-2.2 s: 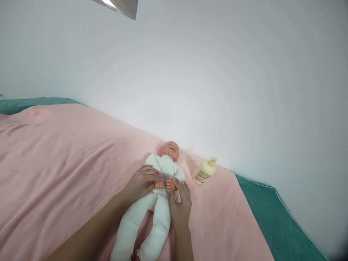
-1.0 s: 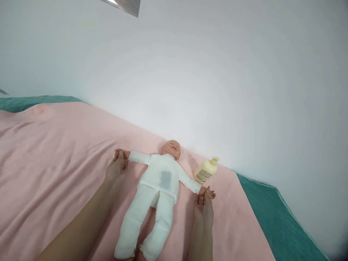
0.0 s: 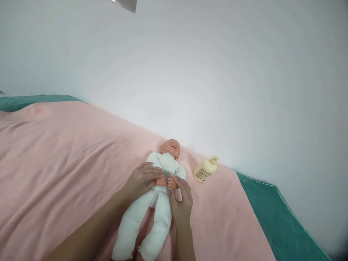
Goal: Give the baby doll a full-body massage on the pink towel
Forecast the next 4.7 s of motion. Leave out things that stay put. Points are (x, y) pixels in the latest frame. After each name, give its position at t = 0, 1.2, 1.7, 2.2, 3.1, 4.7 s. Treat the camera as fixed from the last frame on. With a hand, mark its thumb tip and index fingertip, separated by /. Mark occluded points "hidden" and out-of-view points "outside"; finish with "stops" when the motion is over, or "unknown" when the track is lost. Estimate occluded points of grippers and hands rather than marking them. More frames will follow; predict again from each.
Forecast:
left hand: (157, 177)/(164, 177) (120, 151)/(122, 156) (145, 159)/(144, 153) (157, 179)/(165, 179) unknown
right hand: (173, 187)/(174, 177) (206, 189)/(207, 189) (195, 183)/(203, 179) (171, 187)/(169, 177) (205, 188)/(205, 187) (197, 193)/(201, 189)

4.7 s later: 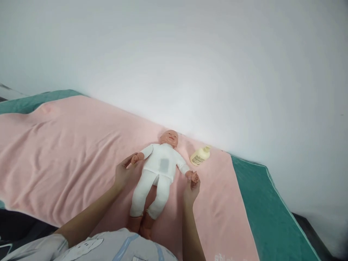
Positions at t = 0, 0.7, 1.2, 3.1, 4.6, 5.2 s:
right hand: (190, 175)/(194, 172) (170, 172)/(169, 164) (195, 177)/(195, 177) (185, 163)/(188, 159) unknown

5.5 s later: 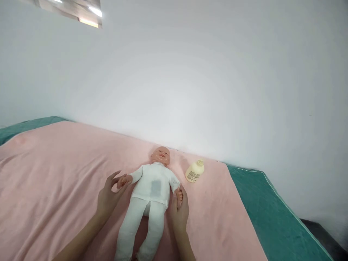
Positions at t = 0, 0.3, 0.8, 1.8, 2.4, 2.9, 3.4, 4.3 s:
left hand: (127, 181)/(119, 172) (118, 201)/(115, 186) (132, 166)/(127, 160) (147, 153)/(147, 156) (128, 180)/(126, 172) (124, 198)/(125, 193) (134, 164)/(132, 159) (147, 153)/(145, 156)
right hand: (177, 194)/(180, 185) (170, 212)/(178, 199) (184, 186)/(187, 180) unknown

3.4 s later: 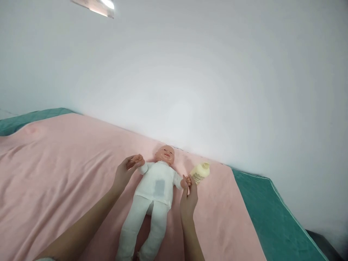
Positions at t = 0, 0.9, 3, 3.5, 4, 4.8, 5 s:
left hand: (139, 162)/(137, 156) (152, 151)/(149, 154) (115, 167)/(116, 166) (116, 169)/(118, 165) (114, 166)/(117, 166) (117, 169)/(118, 166) (115, 167)/(118, 166)

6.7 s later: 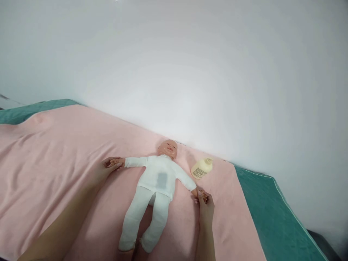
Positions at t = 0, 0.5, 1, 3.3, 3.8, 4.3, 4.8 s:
left hand: (122, 162)/(121, 157) (117, 157)/(121, 157) (122, 162)/(122, 158) (122, 161)/(121, 158) (118, 157)/(120, 158) (115, 158)/(116, 155) (109, 197)/(107, 187)

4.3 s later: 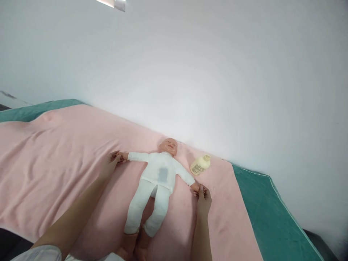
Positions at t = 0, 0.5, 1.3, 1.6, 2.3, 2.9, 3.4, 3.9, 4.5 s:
left hand: (120, 154)/(120, 151) (115, 188)/(113, 179) (116, 256)/(122, 239) (114, 250)/(122, 234) (135, 195)/(139, 185) (149, 179)/(151, 172) (123, 242)/(134, 233) (113, 258)/(127, 244) (118, 229)/(128, 221)
right hand: (202, 185)/(200, 185) (201, 186)/(199, 185) (201, 188)/(199, 186) (201, 188)/(199, 186) (193, 186)/(198, 180) (168, 186)/(163, 175) (200, 183)/(200, 181) (200, 190)/(201, 188) (200, 182)/(202, 179)

